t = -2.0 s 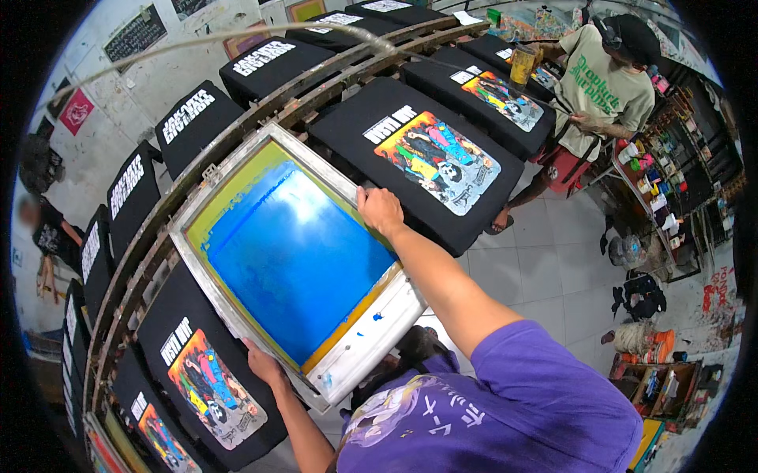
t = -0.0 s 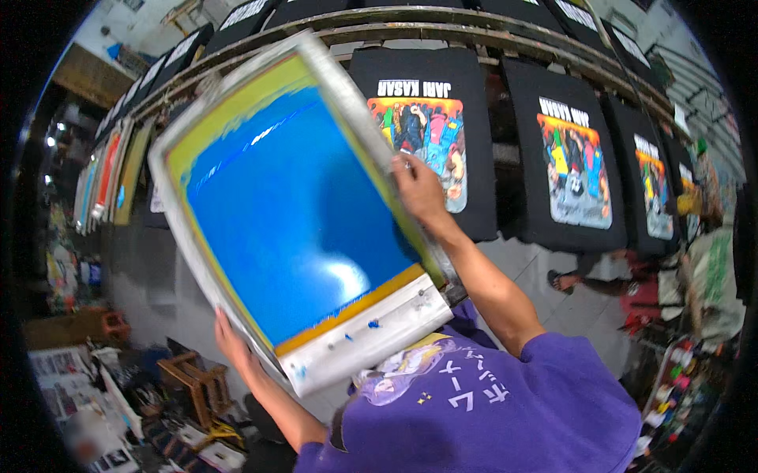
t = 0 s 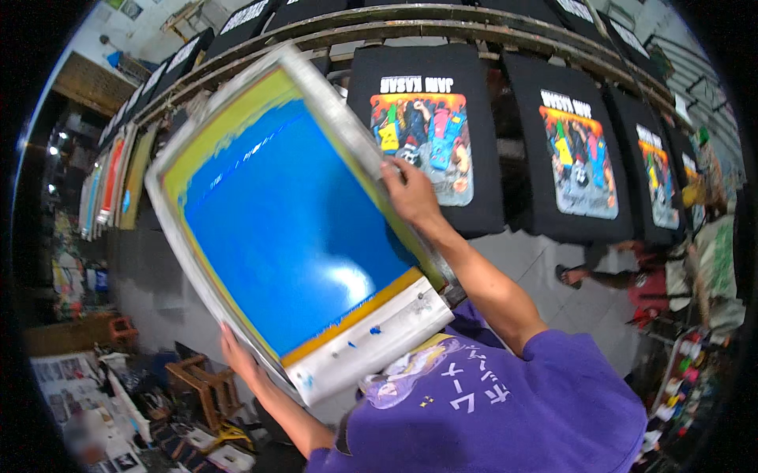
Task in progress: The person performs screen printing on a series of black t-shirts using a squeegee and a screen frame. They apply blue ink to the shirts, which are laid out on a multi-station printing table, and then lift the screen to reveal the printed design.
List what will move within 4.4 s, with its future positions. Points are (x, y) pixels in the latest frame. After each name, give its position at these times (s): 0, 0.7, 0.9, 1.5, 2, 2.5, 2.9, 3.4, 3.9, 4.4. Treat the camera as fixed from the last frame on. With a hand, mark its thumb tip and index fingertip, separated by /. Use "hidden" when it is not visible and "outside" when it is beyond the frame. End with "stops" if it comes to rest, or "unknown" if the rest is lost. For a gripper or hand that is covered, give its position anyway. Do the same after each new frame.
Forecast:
screen printing frame with blue ink: (294, 219) (267, 359) (288, 351) (424, 340) (429, 245) (423, 147) (423, 109) (422, 101) stops
metal squeegee with orange blade: (364, 337) (339, 422) (353, 425) (431, 445) (428, 375) (414, 268) (419, 206) (418, 188) stops
left hand: (222, 325)/(228, 319) (233, 424)/(240, 417) (242, 412)/(249, 403) (313, 378)/(321, 370) (313, 281)/(317, 275) (318, 179)/(316, 179) (329, 136)/(327, 139) (332, 130)/(330, 135) (332, 133)/(330, 141) (329, 130)/(327, 144)
right hand: (384, 166)/(389, 161) (300, 336)/(317, 301) (346, 331)/(363, 302) (528, 352)/(533, 332) (542, 262)/(542, 251) (527, 174)/(526, 180) (515, 127)/(519, 137) (508, 122)/(515, 132) stops

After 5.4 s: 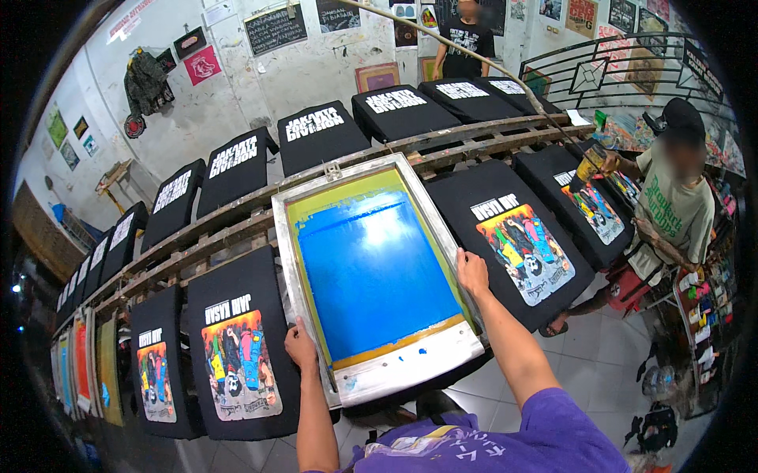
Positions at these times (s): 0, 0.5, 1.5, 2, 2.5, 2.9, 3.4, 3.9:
right hand: (461, 249)/(462, 260) (460, 250)/(461, 260) (458, 252)/(460, 262) (458, 248)/(460, 241) (455, 251)/(457, 249) stops

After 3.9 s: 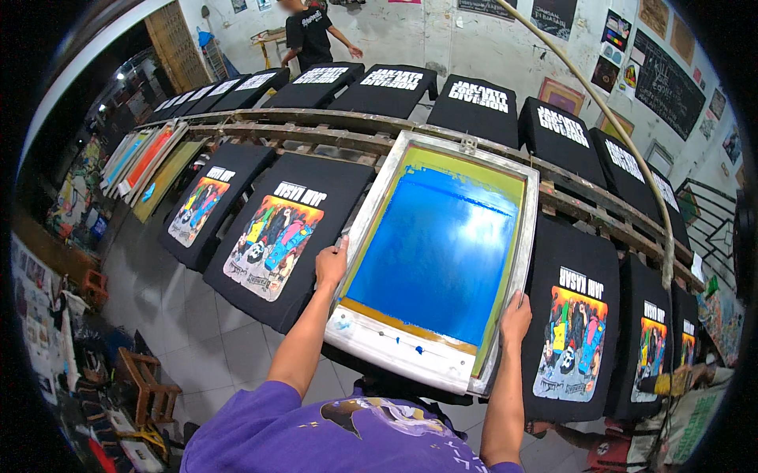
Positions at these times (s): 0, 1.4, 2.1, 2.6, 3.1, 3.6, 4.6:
left hand: (346, 238)/(341, 258) (337, 238)/(329, 261) (342, 238)/(335, 261) (343, 239)/(334, 263) (344, 241)/(339, 248) (347, 244)/(325, 227) (361, 235)/(355, 222)

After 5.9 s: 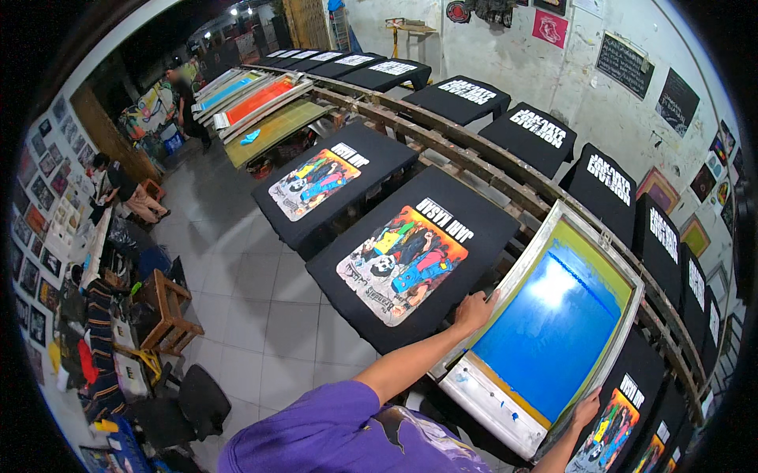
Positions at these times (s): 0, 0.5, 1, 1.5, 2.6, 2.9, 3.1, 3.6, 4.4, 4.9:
screen printing frame with blue ink: (550, 325) (550, 327) (548, 321) (527, 342) (527, 329) (530, 334) (530, 334) (528, 334) (525, 329) (568, 421)
metal squeegee with orange blade: (496, 404) (496, 404) (501, 397) (473, 438) (482, 412) (482, 412) (482, 412) (482, 412) (478, 413) outside
left hand: (498, 292)/(482, 302) (498, 292)/(486, 303) (495, 284)/(480, 295) (464, 302)/(462, 315) (469, 300)/(450, 311) (469, 304)/(454, 312) (469, 305)/(456, 311) (467, 303)/(455, 309) (475, 296)/(457, 313) (532, 417)/(523, 404)
right hand: (600, 387)/(594, 392) (594, 397)/(590, 397) (595, 385)/(588, 387) (574, 429)/(574, 425) (576, 402)/(575, 400) (578, 401)/(576, 401) (579, 402)/(576, 401) (580, 399)/(577, 400) (578, 409)/(577, 406) outside

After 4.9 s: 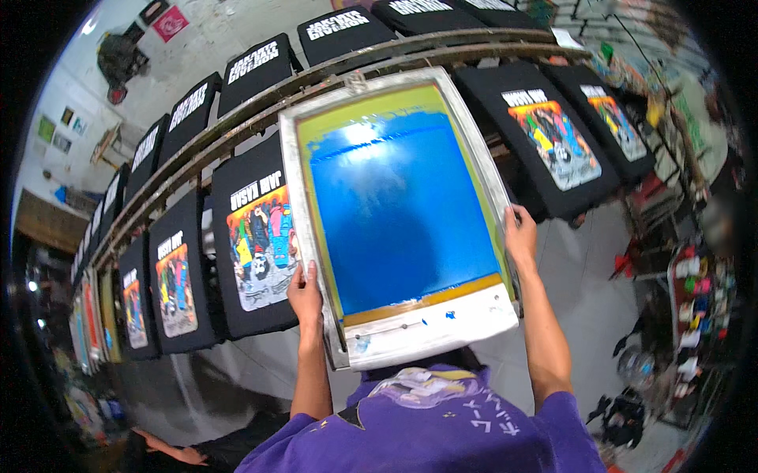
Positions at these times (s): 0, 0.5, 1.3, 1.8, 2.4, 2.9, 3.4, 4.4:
screen printing frame with blue ink: (398, 213) (427, 186) (418, 187) (423, 184) (422, 175) stops
metal squeegee with orange blade: (430, 322) (463, 274) (458, 268) (458, 262) (464, 247) (466, 250) (468, 250) (419, 145)
left hand: (309, 264)/(303, 263) (349, 228)/(340, 226) (345, 226)/(334, 227) (427, 260)/(403, 248) (420, 274)/(414, 258) (419, 280)/(414, 263) (417, 280)/(413, 265) (366, 164)/(371, 150)
right hand: (506, 207)/(507, 206) (517, 169)/(519, 172) (507, 170)/(512, 159) (517, 259)/(503, 246) (518, 229)/(515, 218) (522, 227)/(518, 223) (523, 233)/(514, 225) (479, 139)/(469, 128)

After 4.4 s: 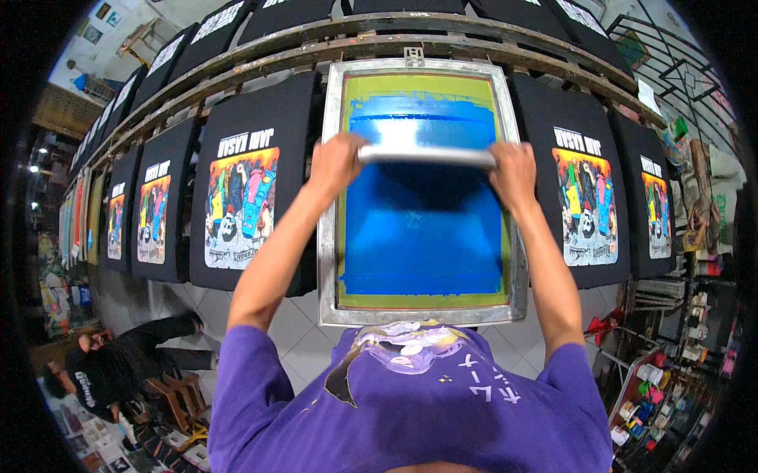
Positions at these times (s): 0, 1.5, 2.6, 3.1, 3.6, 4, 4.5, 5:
screen printing frame with blue ink: (422, 192) (422, 192) (422, 192) (422, 192) (411, 195) (429, 191) (558, 241) (569, 260)
metal squeegee with orange blade: (424, 155) (424, 306) (426, 267) (417, 304) (431, 296) (444, 303) (519, 360) (521, 373)
left hand: (356, 159)/(366, 143) (365, 322)/(372, 306) (348, 285)/(365, 266) (368, 322)/(351, 295) (322, 265)/(325, 272) (336, 257)/(336, 263) (464, 315)/(450, 286) (479, 324)/(464, 294)
right hand: (498, 168)/(492, 153) (492, 309)/(488, 300) (502, 272)/(493, 262) (497, 317)/(502, 292) (537, 238)/(530, 234) (561, 224)/(552, 221) (637, 325)/(625, 321) (637, 347)/(625, 341)

